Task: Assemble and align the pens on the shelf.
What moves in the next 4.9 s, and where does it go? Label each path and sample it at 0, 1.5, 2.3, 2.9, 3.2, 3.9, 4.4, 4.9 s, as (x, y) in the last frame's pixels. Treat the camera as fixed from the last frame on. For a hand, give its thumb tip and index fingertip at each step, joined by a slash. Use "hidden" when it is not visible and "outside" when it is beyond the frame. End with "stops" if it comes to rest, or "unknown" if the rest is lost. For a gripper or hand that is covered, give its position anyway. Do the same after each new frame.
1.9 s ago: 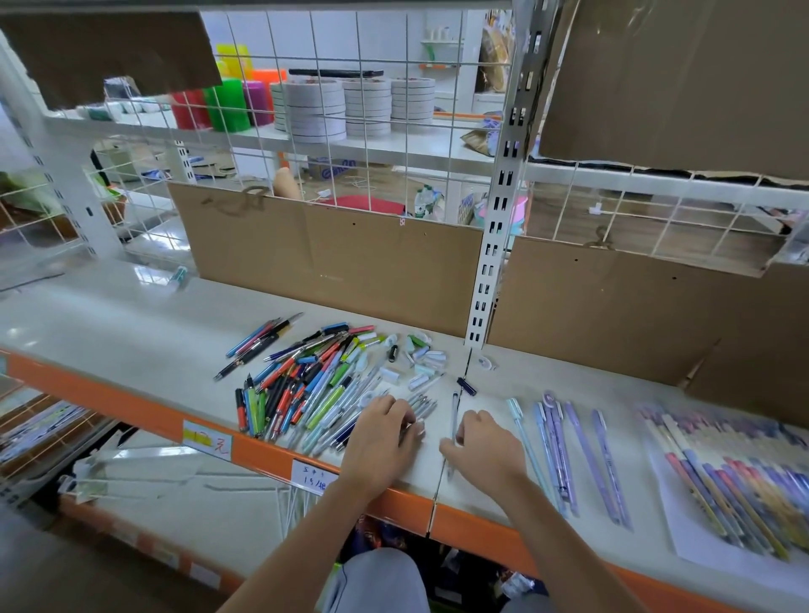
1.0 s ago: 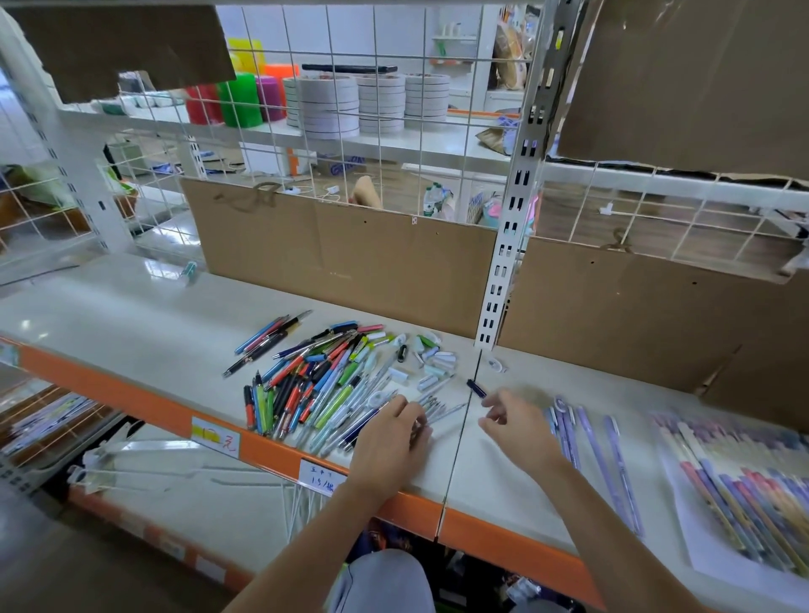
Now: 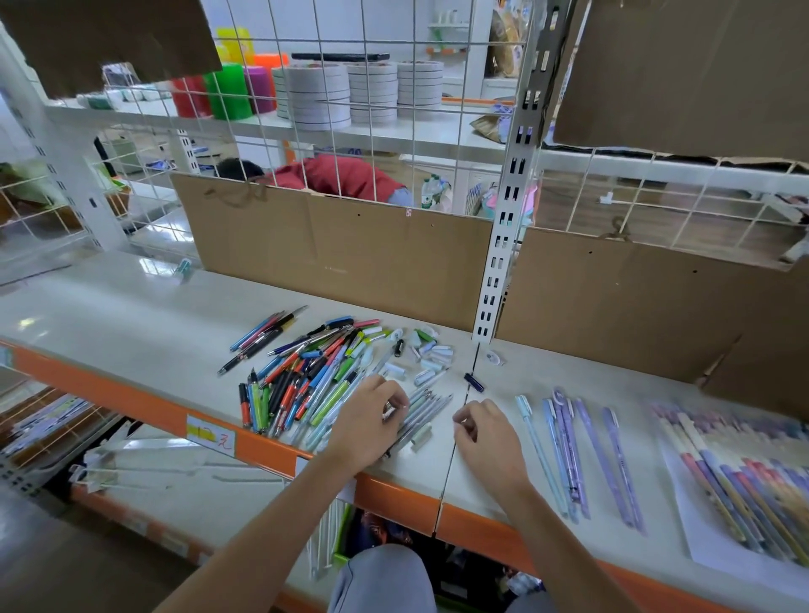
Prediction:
white gel pen: hidden hidden (421, 414) (455, 411) (459, 413) (451, 421) (510, 409) (545, 456)
white pen cap: hidden (438, 354) (478, 428) (493, 416) (498, 409) (486, 411) (521, 344) (533, 403)
left hand: (403, 405)/(407, 403) (393, 410)/(397, 412) (423, 430)/(417, 427) (421, 415)/(423, 419) (419, 421)/(424, 424) (424, 420)/(425, 422) (425, 422)/(423, 411) (411, 418)/(414, 414)
right hand: (462, 418)/(454, 415) (436, 370)/(425, 362) (485, 427)/(466, 416) (499, 407)/(494, 408) (502, 404)/(497, 405) (475, 407)/(470, 417) (505, 366)/(507, 374) (548, 427)/(536, 420)

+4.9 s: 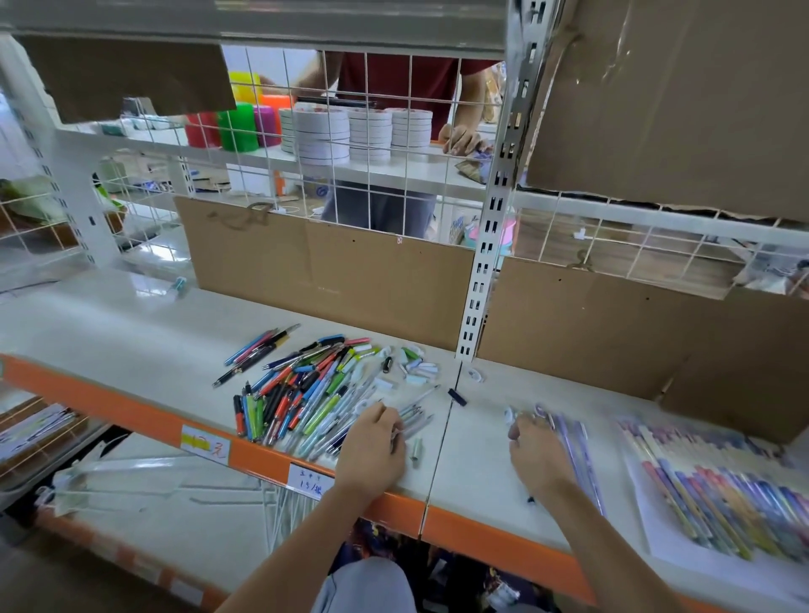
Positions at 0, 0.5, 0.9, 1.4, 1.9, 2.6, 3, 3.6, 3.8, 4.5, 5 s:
white gel pen: (521, 458) (542, 457) stops
white pen cap: (511, 415) (527, 417) (527, 417) (527, 417) (527, 417) (527, 417) (527, 417) hidden hidden hidden hidden
pale green gel pen: hidden hidden hidden hidden (408, 426) (430, 433) (428, 437) (498, 438) (517, 458) (542, 459) (542, 459)
pale green pen cap: (416, 450) (416, 450) (445, 447) (454, 440) (462, 433) (469, 433) (461, 432) (516, 381) (505, 412) (527, 415) (527, 415)
left hand: (399, 428)/(402, 424) (399, 425)/(399, 424) (393, 420)/(391, 414) (391, 418)/(388, 414) (395, 425)/(391, 425) (415, 434)/(412, 436) (416, 432)/(414, 435) (408, 421)/(407, 420) (396, 428)/(386, 421) (391, 436)/(385, 432) (389, 431)/(388, 415)
right hand: (525, 437)/(513, 432) (434, 430)/(429, 425) (436, 450)/(447, 444) (447, 440)/(451, 434) (454, 430)/(450, 433) (472, 424)/(466, 423) (454, 428)/(449, 431) (499, 399)/(503, 411) (512, 435)/(514, 433) (450, 434)/(441, 434) (452, 439)/(443, 441)

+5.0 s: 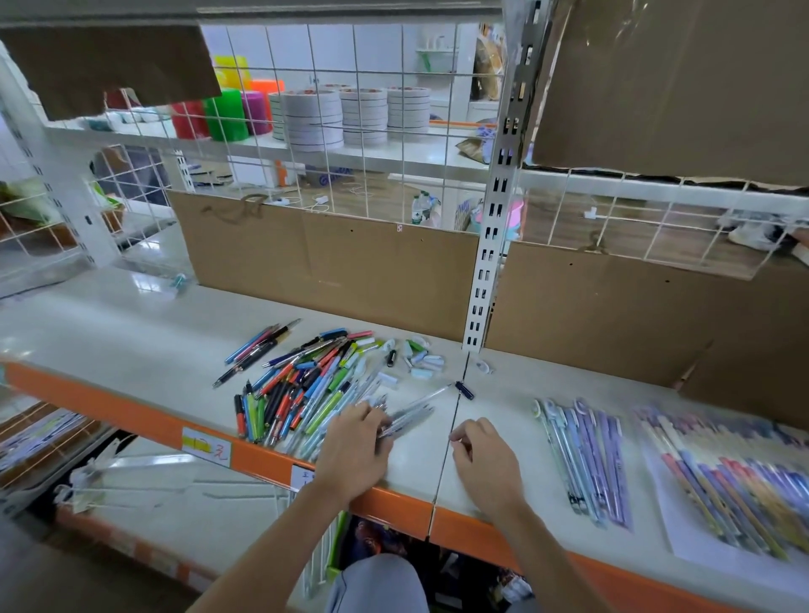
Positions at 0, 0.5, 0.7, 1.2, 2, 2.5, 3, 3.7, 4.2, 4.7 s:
light blue gel pen: (404, 420) (407, 415) (409, 412) (404, 410) (409, 420) (430, 426) (434, 434) (503, 421) (546, 443) (547, 448)
light blue pen cap: hidden hidden hidden (421, 368) (464, 430) (466, 420) (462, 425) (537, 386) (528, 404) (529, 406)
left hand: (394, 428)/(393, 412) (397, 420)/(390, 412) (400, 416)/(390, 414) (392, 416)/(390, 420) (396, 420)/(398, 409) (415, 427)/(420, 426) (418, 433)/(413, 431) (447, 449)/(434, 429) (412, 427)/(408, 425) (412, 425)/(408, 424)
right hand: (460, 435)/(451, 437) (461, 436)/(452, 437) (457, 418)/(451, 421) (425, 372)/(422, 365) (459, 429)/(457, 423) (474, 417)/(467, 410) (461, 422)/(455, 418) (503, 397)/(506, 412) (531, 422)/(537, 419) (458, 369)/(455, 372)

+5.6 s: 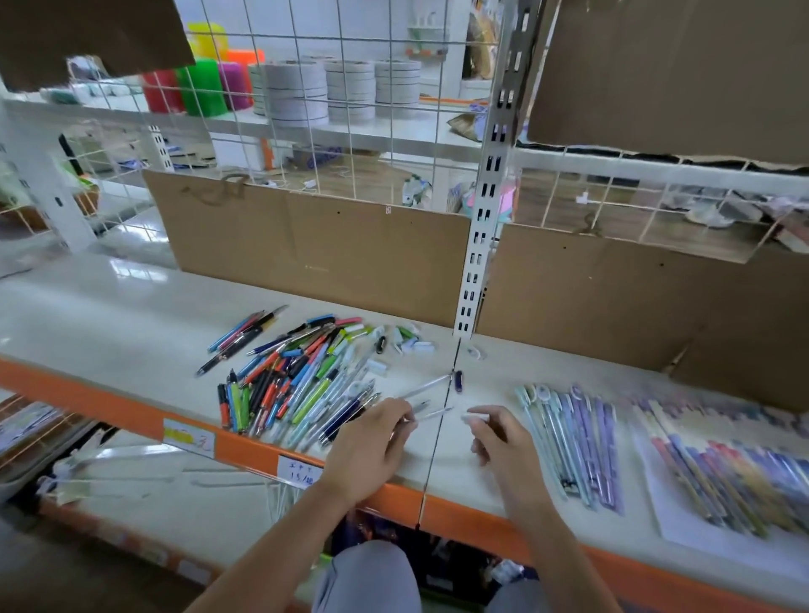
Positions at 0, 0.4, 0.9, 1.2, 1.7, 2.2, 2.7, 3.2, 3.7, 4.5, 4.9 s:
translucent white gel pen: (427, 416) (435, 423) (429, 428) (442, 417) (515, 428) (529, 444) stops
translucent white pen cap: (477, 417) (480, 416) (460, 423) (470, 409) (529, 365) (518, 382) (509, 395) stops
pale lilac gel pen: hidden hidden hidden hidden hidden hidden (404, 408) (404, 410) (412, 415) (426, 421) (406, 403)
pale lilac pen cap: hidden hidden hidden hidden hidden hidden hidden (427, 345) (475, 409) (455, 413) (433, 387)
left hand: (413, 418)/(411, 418) (413, 424)/(413, 422) (418, 428)/(413, 432) (433, 419)/(425, 428) (395, 411)/(392, 402) (397, 412)/(394, 406) (393, 412)/(386, 405) (398, 418)/(391, 415) (402, 421)/(399, 419) (409, 418)/(404, 424) (407, 412)/(399, 411)
right hand: (466, 419)/(463, 417) (470, 419)/(466, 414) (448, 421)/(443, 430) (453, 403)/(453, 416) (512, 373)/(519, 379) (525, 396)/(518, 381) (431, 380)/(422, 379) (426, 353)/(424, 340) (465, 411)/(463, 413) (449, 412)/(441, 419) (408, 394)/(407, 400)

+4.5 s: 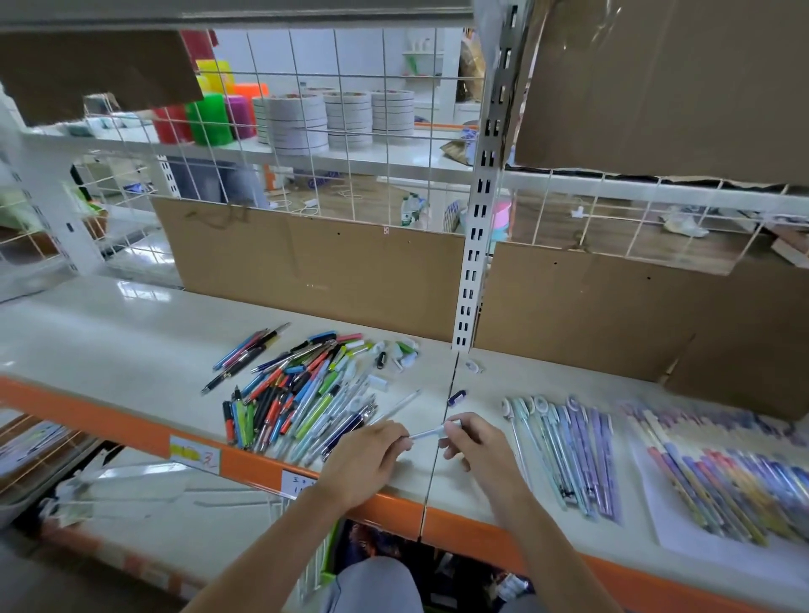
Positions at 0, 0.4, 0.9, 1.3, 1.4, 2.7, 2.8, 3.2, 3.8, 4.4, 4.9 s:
pale lilac gel pen: (425, 434) (402, 417) (488, 446) hidden hidden (516, 452) stops
pale lilac pen cap: (453, 426) (431, 400) (476, 401) hidden hidden (494, 404) (494, 404) (494, 404) (494, 404) hidden hidden
dark navy gel pen: hidden hidden (360, 419) (365, 417) (367, 418) (419, 434) (418, 433) (421, 437) (412, 430) (439, 421) (499, 427)
dark navy pen cap: (456, 397) (456, 397) (456, 397) (456, 397) (455, 397) (462, 427) (456, 419) (450, 431) (442, 417) (467, 389) (481, 398)
left hand: (408, 431)/(403, 438) (406, 425)/(398, 425) (367, 418)/(358, 412) (371, 411)/(361, 411) (373, 413)/(363, 411) (407, 433)/(410, 431) (407, 434)/(408, 434) (410, 435)/(411, 438) (404, 432)/(399, 435) (414, 437)/(410, 443) (358, 402)/(362, 389)
right hand: (447, 425)/(439, 432) (407, 408)/(406, 414) (483, 422)/(483, 408) (492, 402)/(475, 391) (475, 400)/(458, 386) (458, 420)/(457, 425) (451, 419)/(449, 434) (451, 424)/(441, 427) (420, 414)/(419, 427) (446, 400)/(444, 403) (499, 408)/(489, 399)

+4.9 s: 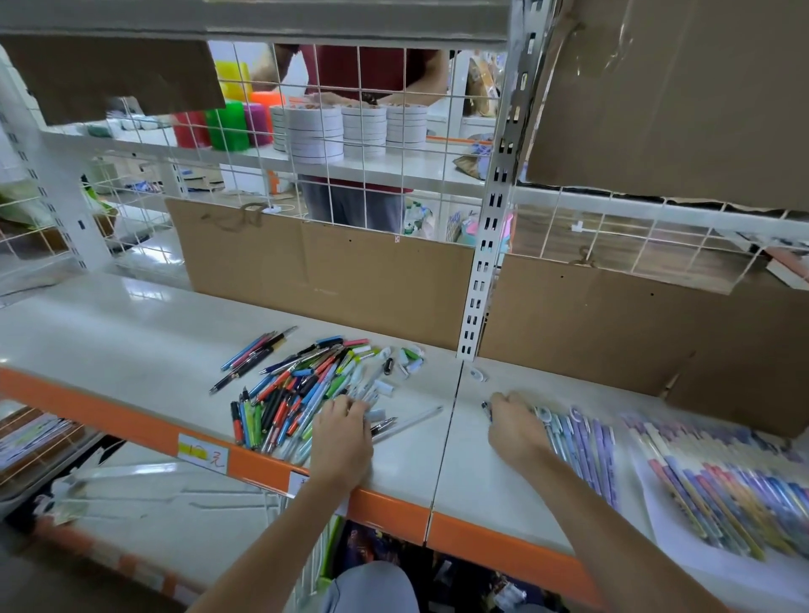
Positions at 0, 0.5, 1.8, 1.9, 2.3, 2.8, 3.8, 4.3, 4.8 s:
pale blue gel pen: hidden hidden hidden hidden (360, 421) (364, 414) (424, 444) (418, 437) (414, 422)
pale blue pen cap: hidden (392, 386) (471, 441) (466, 441) (450, 448) (456, 444) (466, 436) (450, 433) (445, 410)
left hand: (366, 406)/(369, 394) (382, 413)/(375, 413) (375, 427)/(379, 425) (345, 421)/(352, 418) (340, 421)/(334, 413) (350, 409)/(344, 414) (402, 443)/(405, 446) (395, 441)/(399, 444) (394, 426)/(394, 433)
right hand: (503, 417)/(494, 408) (391, 381)/(390, 380) (468, 441)/(470, 433) (463, 442)/(462, 433) (448, 449)/(442, 441) (454, 442)/(449, 435) (465, 437)/(464, 426) (449, 422)/(444, 454) (439, 401)/(432, 419)

